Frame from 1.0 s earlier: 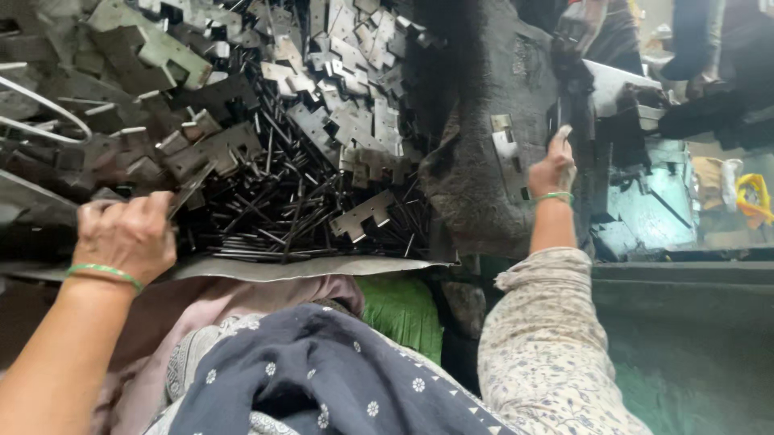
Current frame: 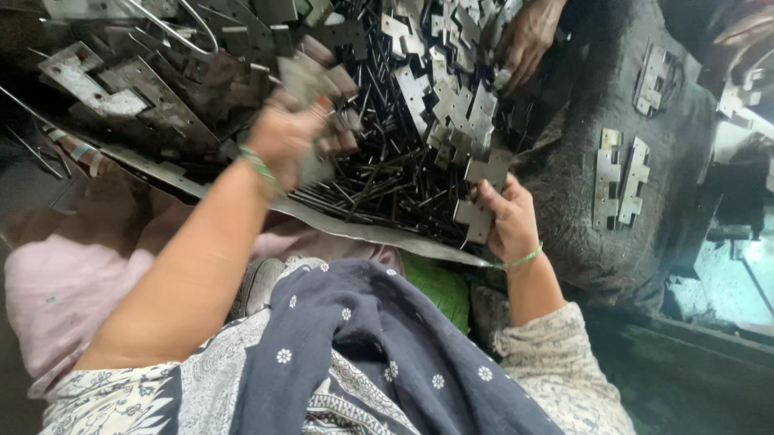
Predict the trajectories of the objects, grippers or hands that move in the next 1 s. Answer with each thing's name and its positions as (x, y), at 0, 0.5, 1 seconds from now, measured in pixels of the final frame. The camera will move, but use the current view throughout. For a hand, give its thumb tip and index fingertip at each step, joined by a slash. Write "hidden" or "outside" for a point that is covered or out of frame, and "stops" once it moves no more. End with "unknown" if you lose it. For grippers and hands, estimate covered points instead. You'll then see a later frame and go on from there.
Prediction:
dark metal hinge leaf: (307, 85) (366, 153) (350, 158)
silver metal hinge leaf: (481, 193) (480, 204) (375, 188)
left hand: (332, 111)/(338, 71) (366, 187)/(375, 156) (377, 164)/(353, 140)
right hand: (482, 185)/(480, 176) (477, 193)/(475, 182) (378, 204)/(362, 168)

